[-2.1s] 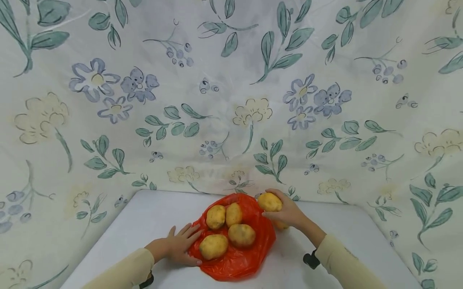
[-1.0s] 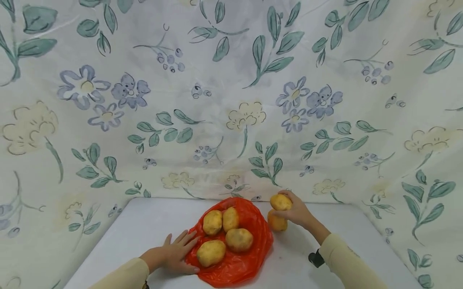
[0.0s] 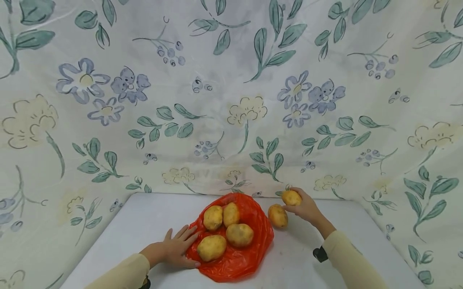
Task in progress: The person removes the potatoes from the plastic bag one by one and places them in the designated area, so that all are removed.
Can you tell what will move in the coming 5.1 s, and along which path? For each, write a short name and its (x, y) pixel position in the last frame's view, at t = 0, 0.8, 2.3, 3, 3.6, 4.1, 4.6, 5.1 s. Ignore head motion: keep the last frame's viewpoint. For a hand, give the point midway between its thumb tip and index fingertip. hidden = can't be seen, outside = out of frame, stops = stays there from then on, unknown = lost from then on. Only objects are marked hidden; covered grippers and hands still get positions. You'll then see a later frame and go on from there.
small yellow potato: (291, 197) (297, 197) (297, 205) (294, 206) (290, 207) (296, 208) (295, 209) (291, 210)
right hand: (274, 197) (279, 195) (281, 204) (278, 204) (274, 203) (279, 206) (280, 208) (275, 207)

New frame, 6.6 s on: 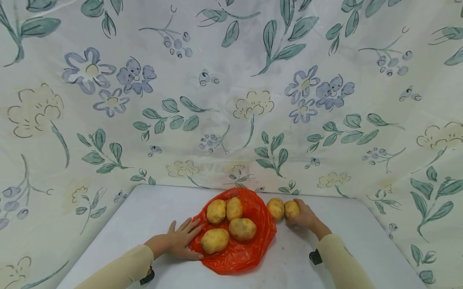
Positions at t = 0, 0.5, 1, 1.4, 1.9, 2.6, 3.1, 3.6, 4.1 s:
right hand: (277, 209) (278, 208) (291, 194) (294, 194) (298, 195) (296, 199) (296, 201) (293, 199) (283, 200)

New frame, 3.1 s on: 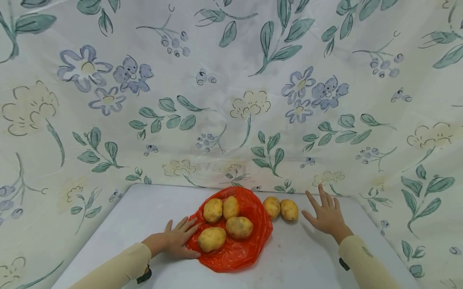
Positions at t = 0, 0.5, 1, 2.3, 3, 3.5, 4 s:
right hand: (292, 200) (289, 198) (279, 198) (236, 208) (224, 217) (221, 214) (218, 212)

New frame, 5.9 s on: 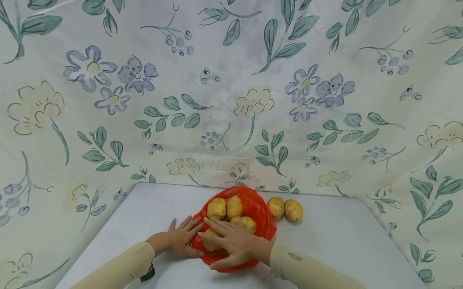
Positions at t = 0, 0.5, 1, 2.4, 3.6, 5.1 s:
large oval yellow potato: (212, 240) (212, 240) (215, 244) (217, 251) (225, 232) (248, 206)
right hand: (194, 246) (194, 248) (193, 255) (200, 254) (207, 232) (230, 207)

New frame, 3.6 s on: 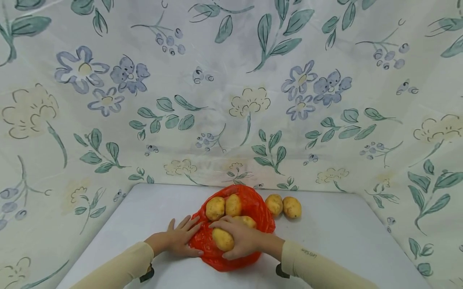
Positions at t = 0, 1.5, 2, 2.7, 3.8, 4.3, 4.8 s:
large oval yellow potato: (223, 239) (247, 211) (263, 198) (281, 190) (305, 194) (312, 197) (314, 201)
right hand: (204, 239) (228, 212) (244, 197) (263, 188) (287, 191) (296, 196) (298, 199)

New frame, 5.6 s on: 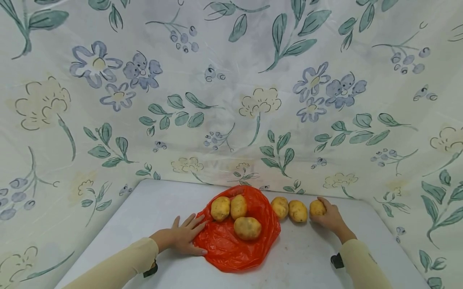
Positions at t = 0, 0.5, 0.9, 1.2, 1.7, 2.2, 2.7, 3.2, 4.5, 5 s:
right hand: (301, 206) (301, 208) (300, 209) (300, 209) (300, 208) (300, 207) (319, 199) (319, 198) (285, 200) (273, 202)

